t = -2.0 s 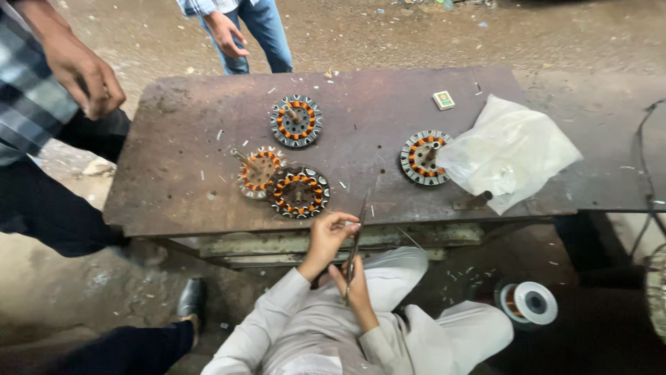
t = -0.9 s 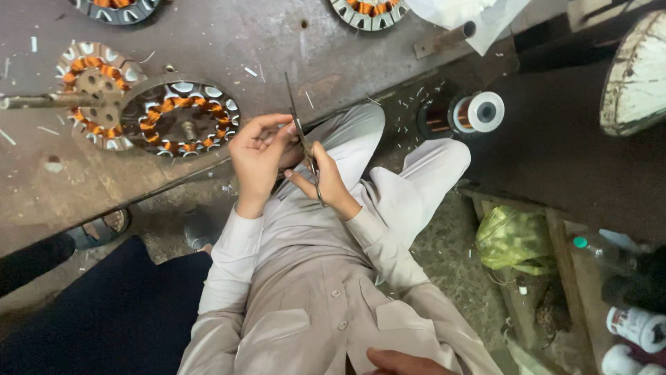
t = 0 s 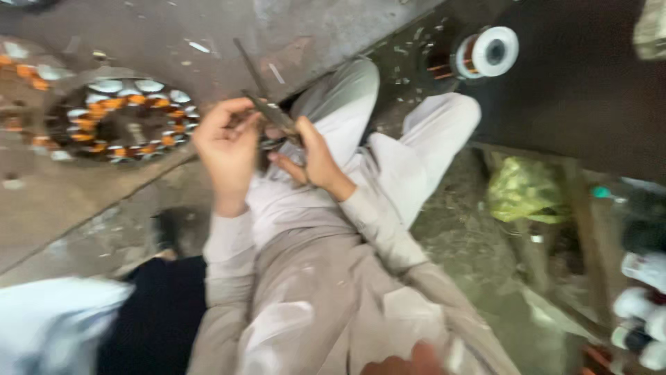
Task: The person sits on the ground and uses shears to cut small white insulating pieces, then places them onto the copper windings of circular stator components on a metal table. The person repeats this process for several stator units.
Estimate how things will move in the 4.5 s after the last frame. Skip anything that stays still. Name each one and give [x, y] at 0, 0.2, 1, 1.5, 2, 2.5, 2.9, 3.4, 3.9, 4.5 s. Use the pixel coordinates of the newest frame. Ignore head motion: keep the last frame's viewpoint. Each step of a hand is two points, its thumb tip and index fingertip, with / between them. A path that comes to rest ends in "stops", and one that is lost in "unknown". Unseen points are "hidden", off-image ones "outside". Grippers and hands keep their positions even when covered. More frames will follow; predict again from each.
large metal shears: [273, 115] [296, 122] [317, 107] [298, 128] [301, 154] [330, 152] [333, 155] [322, 163] [327, 166] [336, 164]
small white insulating piece: [253, 110] [276, 110] [312, 119] [287, 121] [272, 140] [303, 113] [296, 105] [290, 106] [306, 114] [314, 113]
left hand: [267, 111]/[262, 97] [276, 114]/[273, 101] [300, 126]/[300, 118] [289, 128]/[281, 123] [285, 138]/[271, 124] [303, 117]/[296, 107] [299, 110]/[287, 92] [291, 105]/[284, 91] [303, 121]/[290, 105] [310, 117]/[298, 99]
right hand: [281, 155]/[288, 136] [295, 150]/[308, 145] [290, 144]/[293, 129] [290, 165]/[292, 153] [304, 195]/[317, 186] [310, 182]/[322, 170] [311, 183]/[328, 172] [315, 204]/[337, 198] stops

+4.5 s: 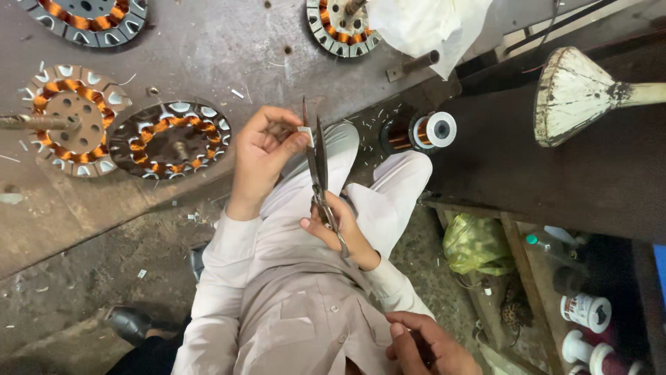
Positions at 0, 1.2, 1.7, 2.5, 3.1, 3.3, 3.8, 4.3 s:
large metal shears: [318, 187] [299, 201] [309, 83] [253, 65] stops
dark stator with copper windings: [172, 141] [172, 141] [172, 141] [172, 141] [172, 141] [172, 141] [140, 176] [175, 167]
small white insulating piece: [306, 135] [267, 162] [267, 150] [271, 156] [240, 186] [224, 177] [171, 148] [196, 159]
left hand: [302, 139]/[292, 123] [270, 169]/[258, 154] [260, 159]/[252, 143] [257, 162]/[257, 152] [226, 190]/[219, 202] [202, 209]/[190, 208] [136, 153]/[121, 126] [174, 169]/[171, 143]
right hand: [302, 223]/[316, 219] [288, 232]/[305, 233] [305, 146]/[325, 139] [300, 170]/[294, 158] [378, 310]/[374, 299] [327, 256]/[324, 238] [181, 157]/[185, 149] [196, 167]/[199, 155]

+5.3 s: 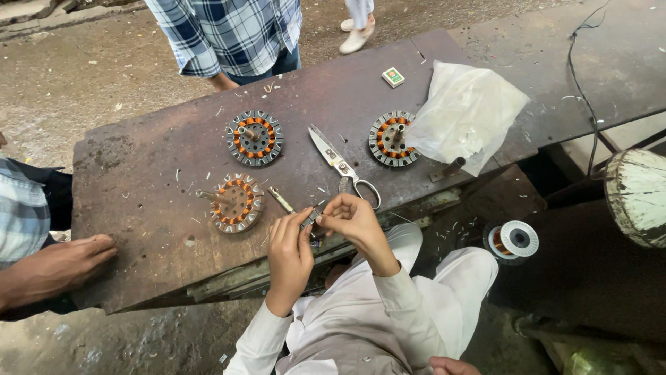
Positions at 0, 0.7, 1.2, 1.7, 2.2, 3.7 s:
dark stator with copper windings: [310, 222] [298, 221] [296, 225] [298, 224] [298, 233] [305, 232]
small white insulating piece: hidden hidden [306, 224] [306, 227] hidden [317, 239]
left hand: [307, 228]/[309, 210] [293, 222]/[294, 206] [305, 229]/[292, 211] [301, 228]/[292, 213] [303, 234]/[296, 219] [309, 243]/[303, 226]
right hand: [321, 218]/[326, 214] [313, 223]/[313, 217] [426, 360]/[426, 359] [417, 353]/[414, 350] [404, 349]/[406, 341] [388, 344]/[386, 330]

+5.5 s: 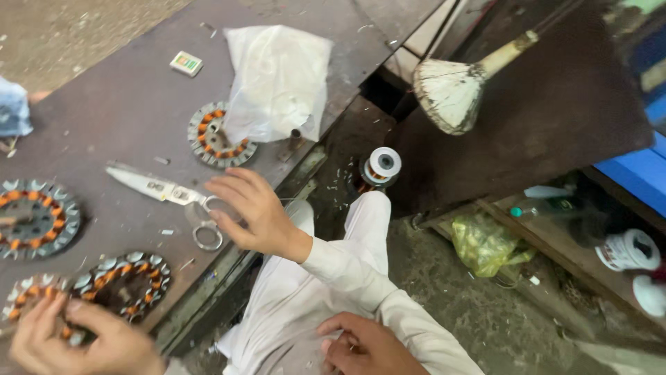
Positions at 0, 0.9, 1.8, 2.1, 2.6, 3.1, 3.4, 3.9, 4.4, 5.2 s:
large metal shears: [179, 195] [206, 176] [285, 241] [277, 227] [262, 245] [261, 249] [258, 251] [261, 249] [263, 240] [250, 250]
small white insulating piece: hidden hidden [240, 183] [231, 233] [231, 236] [232, 238] [231, 241] [233, 240] [230, 234] [232, 245]
left hand: [81, 319]/[70, 313] [317, 85]/[319, 84] [241, 191]/[235, 181] [231, 235]/[228, 227] [232, 241]/[226, 232] [232, 242]/[226, 235] [233, 244]/[227, 237] [236, 244]/[229, 238] [232, 236]/[227, 228] [236, 248]/[230, 241]
right hand: [324, 346]/[322, 340] [340, 246]/[342, 246] [270, 260]/[267, 256] [274, 261]/[273, 255] [257, 280]/[265, 259] [264, 277]/[274, 264] [267, 276]/[276, 268] [262, 276]/[271, 268] [262, 275]/[270, 265] [359, 322]/[356, 300]

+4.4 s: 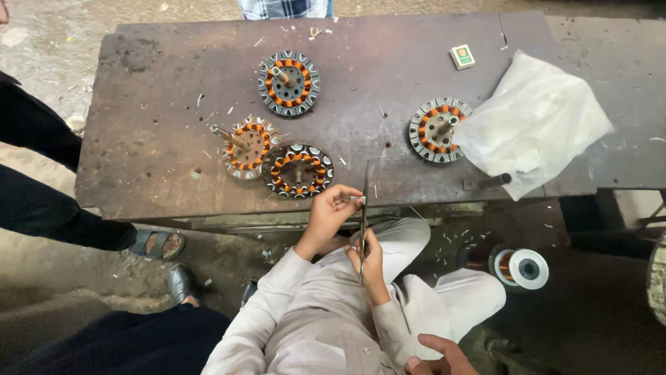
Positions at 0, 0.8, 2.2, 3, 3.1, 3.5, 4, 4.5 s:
large metal shears: [363, 224] [362, 223] [386, 214] [419, 197] [411, 198] [416, 196] [447, 191] [449, 190]
small white insulating piece: [357, 199] [352, 208] [369, 211] [371, 220] [373, 225] [371, 219] [376, 217] [380, 216]
left hand: [357, 202]/[358, 193] [353, 212]/[353, 204] [362, 215]/[364, 209] [364, 222]/[366, 217] [365, 224]/[366, 219] [363, 223]/[363, 216] outside outside
right hand: [345, 248]/[357, 247] [402, 359]/[411, 339] [370, 232]/[370, 238] [377, 229]/[385, 220] [375, 232]/[383, 224] [373, 228]/[384, 222] [390, 221]/[402, 216] [388, 223]/[404, 217]

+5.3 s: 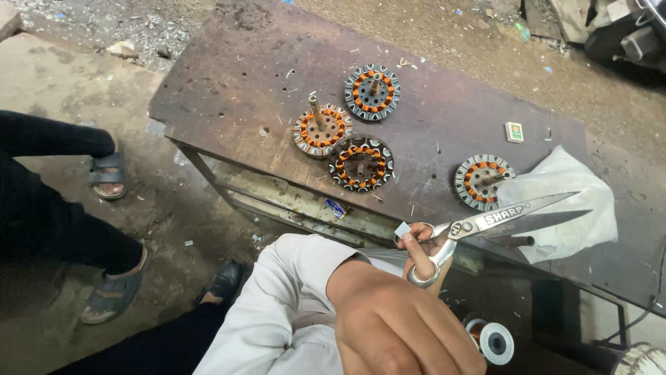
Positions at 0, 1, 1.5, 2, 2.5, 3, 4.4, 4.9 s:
large metal shears: [473, 225] [465, 223] [463, 225] [449, 222] [328, 206] [292, 217] [278, 229] [282, 236]
small white insulating piece: [403, 229] [395, 229] [386, 232] [377, 234] [303, 146] [278, 152] [256, 180] [289, 176]
left hand: outside outside/[389, 372] [420, 245]/[425, 230] [372, 232]/[377, 228] [296, 149]/[295, 134] [277, 156]/[275, 134] [251, 181]/[243, 171] [287, 179]/[286, 169]
right hand: [408, 237]/[425, 234] [404, 240]/[420, 233] [409, 245]/[423, 237] [382, 240]/[396, 238] [315, 257]/[307, 227] [265, 259]/[282, 243] [264, 261]/[274, 259] [265, 267]/[270, 263]

